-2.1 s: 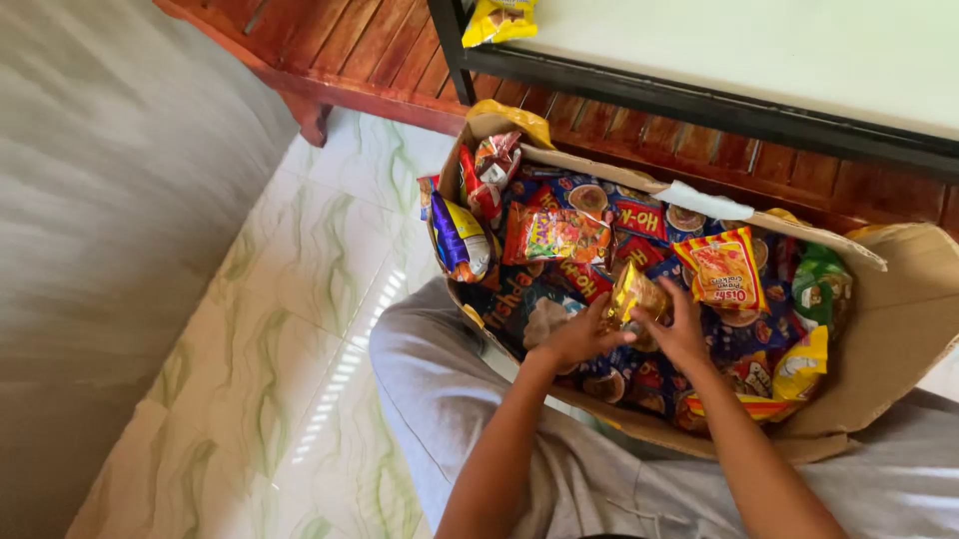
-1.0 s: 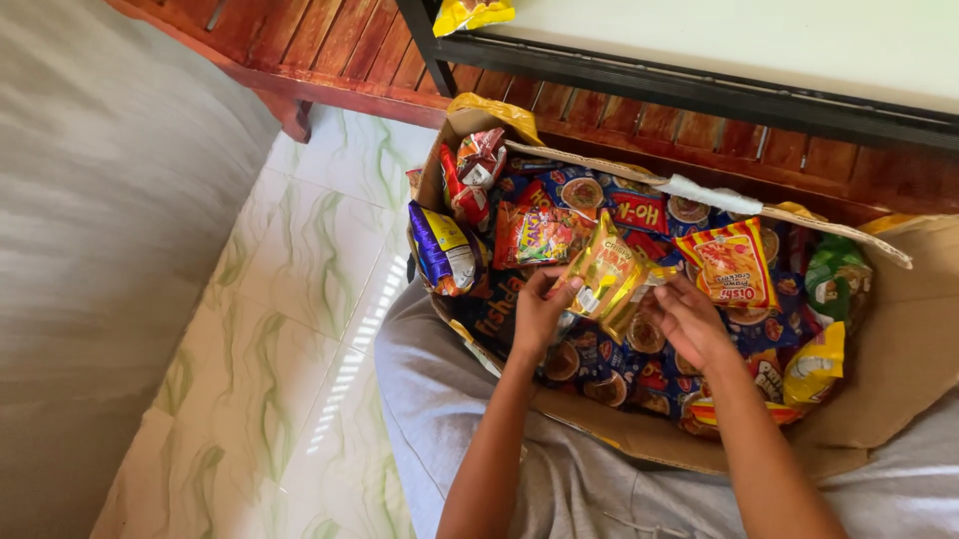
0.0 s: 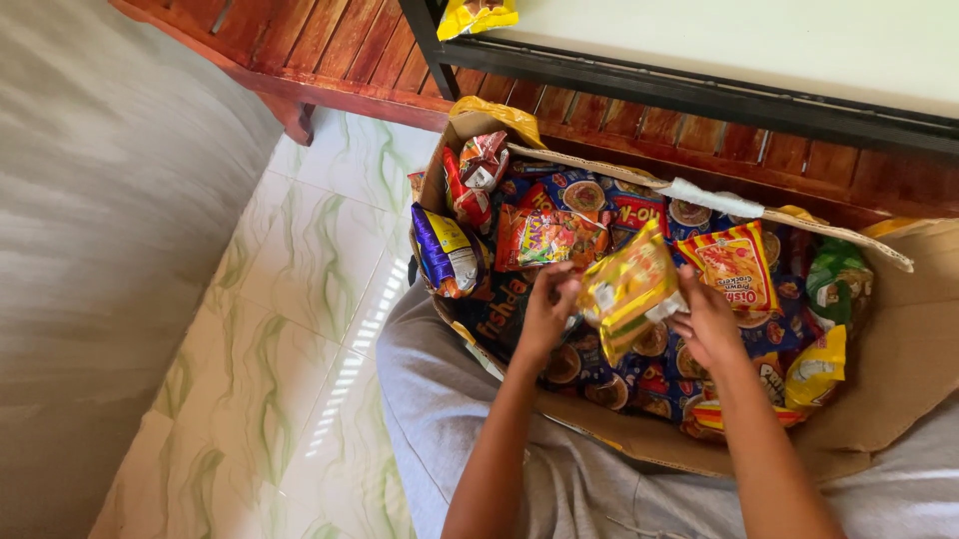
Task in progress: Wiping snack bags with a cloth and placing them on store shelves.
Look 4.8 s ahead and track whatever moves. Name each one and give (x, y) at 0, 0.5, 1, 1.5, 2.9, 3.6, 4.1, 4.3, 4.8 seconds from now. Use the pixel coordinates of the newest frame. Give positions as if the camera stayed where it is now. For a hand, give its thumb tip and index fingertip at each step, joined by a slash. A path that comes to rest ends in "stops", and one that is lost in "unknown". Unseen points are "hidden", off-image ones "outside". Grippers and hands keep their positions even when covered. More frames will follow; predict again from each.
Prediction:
gold Patata snack bag: (631, 289) (629, 274) (629, 281) (638, 286) (640, 307) (615, 295) (610, 269) (605, 324) (599, 330)
white cloth: (713, 198) (713, 198) (713, 198) (713, 198) (713, 198) (845, 228) (568, 320) (590, 271) (588, 271)
left hand: (582, 287)/(574, 270) (594, 295)/(587, 291) (587, 288)/(580, 290) (586, 290)/(584, 291) (624, 325)/(616, 294) (602, 303)/(600, 279) (556, 299)/(579, 276) (575, 293)/(605, 280) (584, 290)/(611, 278)
right hand: (685, 275)/(663, 283) (685, 271)/(662, 291) (676, 294)/(663, 277) (686, 287)/(682, 296) (717, 203)/(733, 170) (953, 177)/(956, 165) (555, 341)/(555, 288) (615, 254)/(637, 203) (601, 256)/(623, 203)

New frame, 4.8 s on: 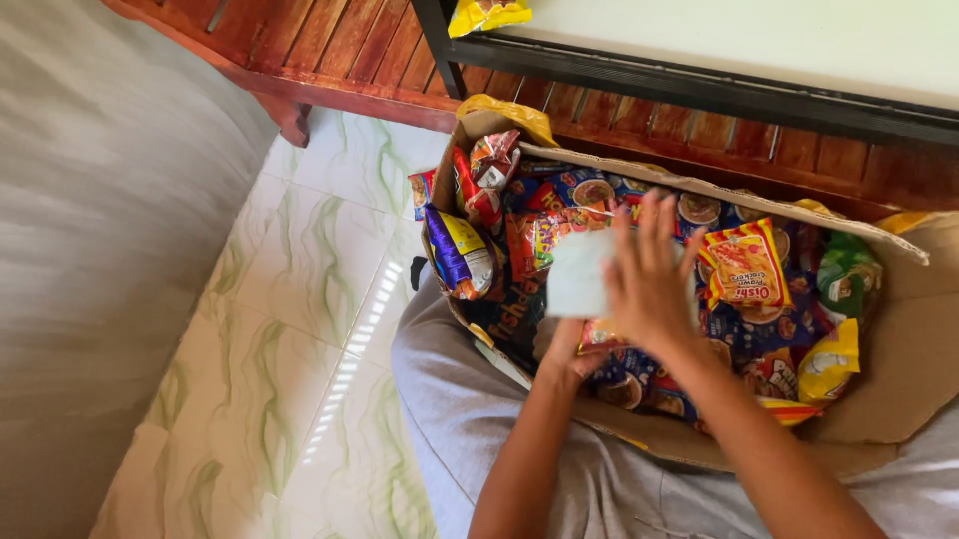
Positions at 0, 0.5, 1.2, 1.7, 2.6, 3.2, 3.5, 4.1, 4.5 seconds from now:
gold Patata snack bag: (598, 332) (617, 241) (610, 320) (632, 299) (616, 307) (608, 311) (621, 330) (620, 292) (642, 301)
white cloth: (592, 274) (588, 290) (613, 261) (628, 349) (610, 303) (626, 291) (636, 277) (724, 300) (670, 377)
left hand: (582, 293)/(608, 280) (562, 288)/(598, 267) (590, 287)/(621, 278) (592, 283)/(598, 248) (629, 330)/(633, 293) (623, 334)/(628, 292) (606, 305)/(628, 287) (573, 281)/(615, 268) (554, 289)/(605, 262)
right hand: (604, 258)/(625, 206) (572, 299)/(570, 246) (635, 248)/(661, 196) (641, 296)/(641, 280) (612, 296)/(600, 256) (620, 296)/(619, 248) (642, 271)/(652, 230) (780, 251)/(748, 247) (606, 309)/(650, 249)

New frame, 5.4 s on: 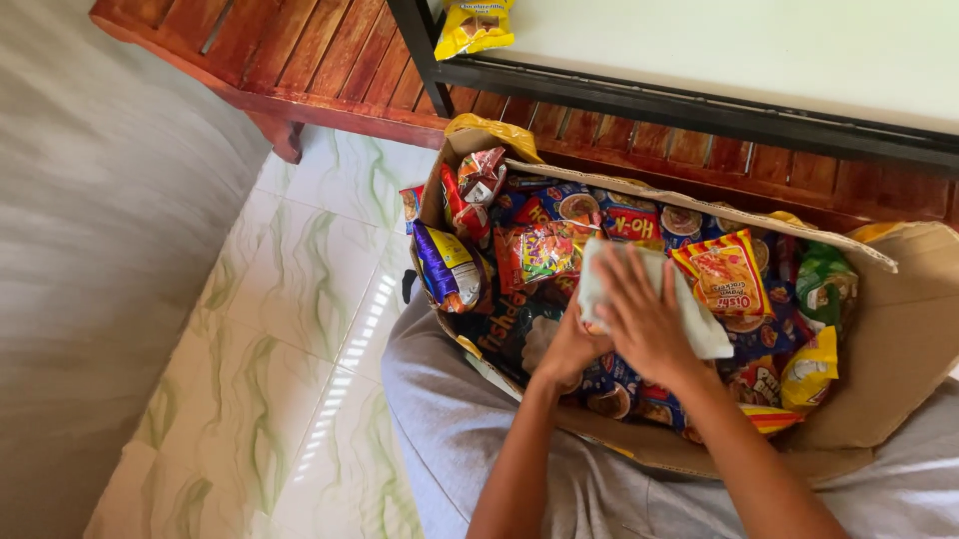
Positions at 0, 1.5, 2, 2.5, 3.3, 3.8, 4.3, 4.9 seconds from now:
gold Patata snack bag: hidden (665, 25) (599, 27) stops
white cloth: (652, 296) (665, 241) stops
red and yellow striped Oishi prawn cracker bag: (724, 275) (724, 275) (724, 275) (724, 275) (715, 248) (727, 257) (689, 273) (720, 294)
left hand: (620, 335)/(595, 278) (596, 178)/(571, 141) (617, 194)/(600, 154) (676, 338)/(678, 307) (656, 333)/(645, 299) (660, 326)/(637, 291) (646, 283)/(639, 274) (642, 276)/(651, 277)
right hand: (600, 305)/(597, 257) (662, 86)/(706, 68) (683, 87)/(717, 51) (723, 322)/(706, 306) (714, 305)/(712, 279) (708, 310)/(709, 291) (714, 323)/(695, 312) (728, 272)/(712, 274)

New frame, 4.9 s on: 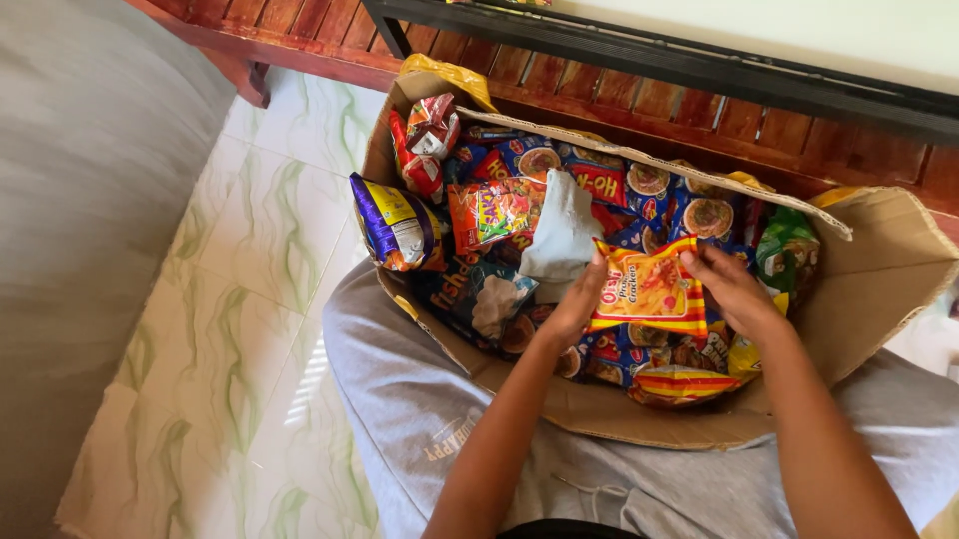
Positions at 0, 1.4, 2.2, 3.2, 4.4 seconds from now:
white cloth: (560, 235) (560, 235) (592, 250) (547, 277) (677, 274)
red and yellow striped Oishi prawn cracker bag: (647, 287) (593, 276) (505, 269) (538, 229) (593, 261)
left hand: (599, 257)/(613, 257) (572, 243)/(597, 238) (519, 243)/(532, 235) (545, 264)/(564, 250) (596, 293)/(590, 252)
right hand: (687, 253)/(674, 254) (644, 286)/(635, 261) (625, 258)/(612, 246) (526, 294)/(541, 236) (684, 247)/(684, 258)

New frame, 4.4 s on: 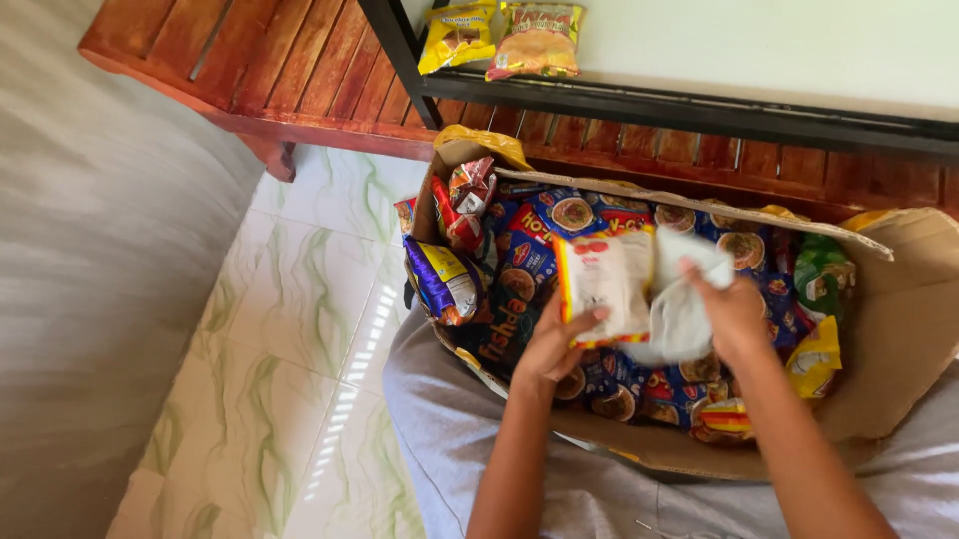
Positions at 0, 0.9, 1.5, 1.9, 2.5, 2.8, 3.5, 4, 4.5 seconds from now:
white cloth: (682, 296) (613, 301) (683, 331) (683, 331) (683, 331) (668, 307) (654, 311) (539, 320) (570, 302)
red and yellow striped Oishi prawn cracker bag: (605, 286) (577, 270) (658, 205) (667, 55) (613, 64) stops
red-orange Sakto snack bag: (642, 273) (642, 273) (642, 273) (642, 273) (642, 273) (648, 294) (521, 416) (479, 327) (469, 415)
left hand: (607, 318)/(597, 280) (559, 294)/(544, 257) (619, 241)/(613, 203) (668, 140)/(645, 95) (622, 292)/(602, 255) (615, 328)/(595, 294) (522, 307)/(586, 297) (543, 301)/(566, 294) (547, 308)/(593, 308)
right hand: (686, 271)/(686, 281) (594, 342)/(571, 308) (656, 232)/(680, 188) (695, 43)/(710, 40) (728, 245)/(721, 224) (673, 360)/(648, 345) (644, 330)/(689, 241) (541, 321)/(547, 273) (582, 314)/(565, 268)

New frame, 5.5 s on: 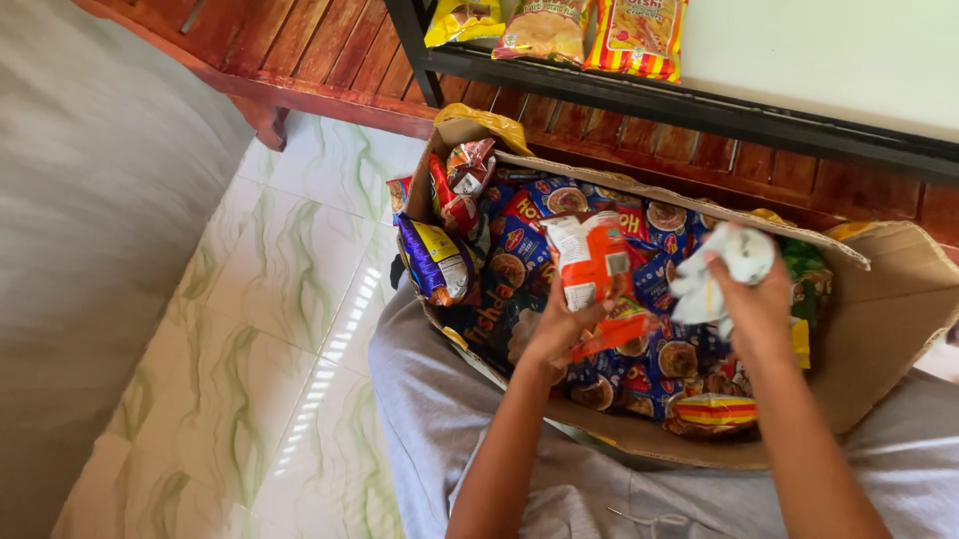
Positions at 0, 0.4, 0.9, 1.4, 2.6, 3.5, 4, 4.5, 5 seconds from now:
white cloth: (722, 273) (640, 253) (625, 301) (595, 276) (601, 242) (714, 275) (670, 307) (650, 275) (632, 334)
red-orange Sakto snack bag: (596, 280) (627, 306) (597, 288) (582, 254) (588, 301) (661, 296) (643, 289) (651, 330) (612, 274)
left hand: (613, 312)/(588, 262) (637, 354)/(619, 271) (608, 342)/(585, 261) (576, 285)/(572, 256) (598, 345)/(583, 267) (634, 347)/(626, 285) (636, 340)/(611, 269) (642, 359)/(641, 300) (600, 333)/(578, 263)
right hand: (710, 257)/(730, 228) (630, 252)/(640, 207) (625, 310)/(636, 253) (578, 295)/(596, 243) (596, 252)/(607, 210) (670, 280)/(678, 276) (659, 313)/(653, 279) (640, 278)/(641, 240) (657, 361)/(619, 310)

